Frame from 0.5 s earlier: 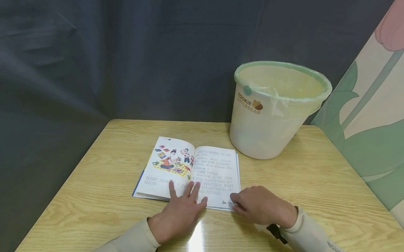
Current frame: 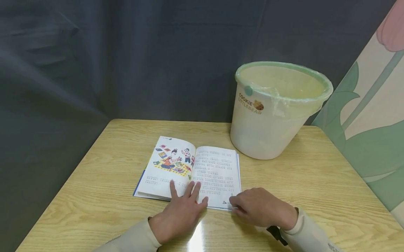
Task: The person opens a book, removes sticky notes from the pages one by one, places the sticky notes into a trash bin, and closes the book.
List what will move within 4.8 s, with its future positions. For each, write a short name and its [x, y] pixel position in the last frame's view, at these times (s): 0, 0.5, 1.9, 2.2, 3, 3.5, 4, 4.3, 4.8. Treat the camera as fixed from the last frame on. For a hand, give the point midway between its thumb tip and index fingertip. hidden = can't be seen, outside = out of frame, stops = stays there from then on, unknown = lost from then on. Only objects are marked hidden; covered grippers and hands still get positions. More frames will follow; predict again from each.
light blue sticky note strip: [232, 206] [233, 208] [234, 197] [236, 189] [239, 150] [270, 130] [291, 111] [304, 100] [318, 85]
left hand: [209, 207] [208, 206] [208, 207] [207, 209] [208, 216] stops
right hand: [241, 212] [240, 215] [247, 201] [251, 193] [255, 159] [286, 140] [310, 119] [325, 106] [339, 92]

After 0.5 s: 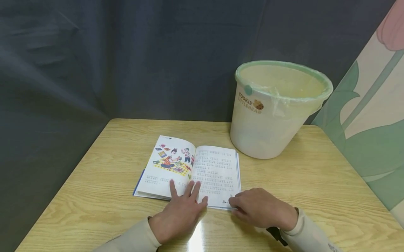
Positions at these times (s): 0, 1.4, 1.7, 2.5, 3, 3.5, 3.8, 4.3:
light blue sticky note strip: [232, 207] [234, 197] [236, 188] [238, 150] [270, 130] [291, 111] [304, 100] [318, 84]
left hand: [208, 206] [208, 206] [207, 208] [208, 215] stops
right hand: [240, 214] [247, 200] [251, 192] [254, 159] [285, 140] [310, 119] [325, 106] [339, 91]

